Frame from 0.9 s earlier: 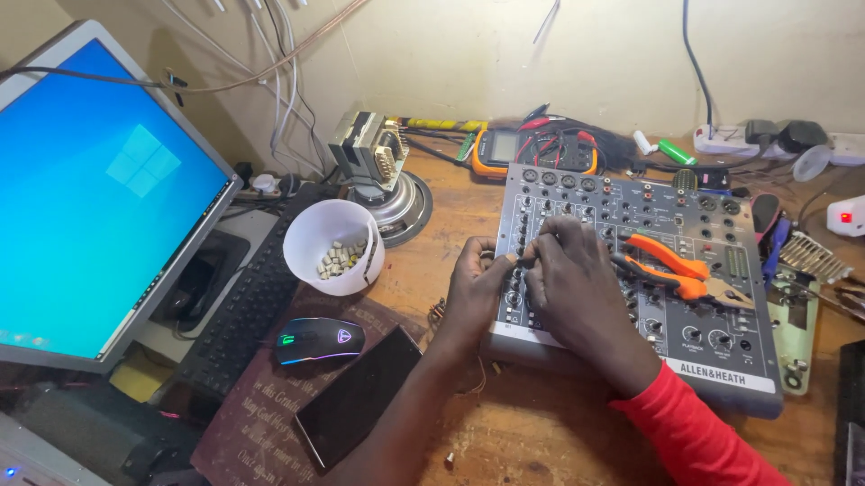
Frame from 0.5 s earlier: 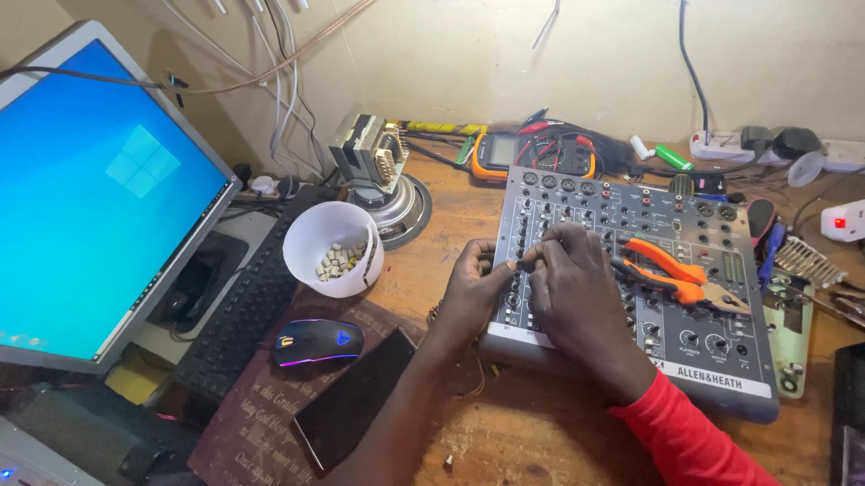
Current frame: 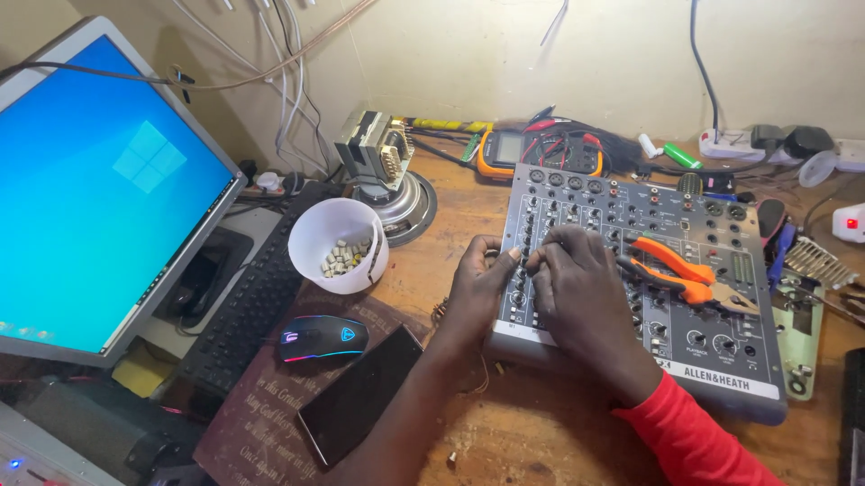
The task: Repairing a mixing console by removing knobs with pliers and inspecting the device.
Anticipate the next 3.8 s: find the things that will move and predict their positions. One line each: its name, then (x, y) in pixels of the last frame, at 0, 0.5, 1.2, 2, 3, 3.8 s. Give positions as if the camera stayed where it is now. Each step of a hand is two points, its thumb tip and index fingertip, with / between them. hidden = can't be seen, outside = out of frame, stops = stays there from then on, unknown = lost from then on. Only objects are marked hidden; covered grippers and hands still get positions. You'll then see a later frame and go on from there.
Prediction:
left hand: (521, 255)/(518, 248) (518, 261)/(513, 249) (525, 263)/(518, 250) (517, 273)/(510, 248) (518, 283)/(512, 251) (523, 276)/(519, 260)
right hand: (543, 267)/(536, 274) (549, 275)/(532, 276) (541, 279)/(541, 285) (543, 289)/(534, 295) (546, 286)/(535, 288) (578, 284)/(564, 278)

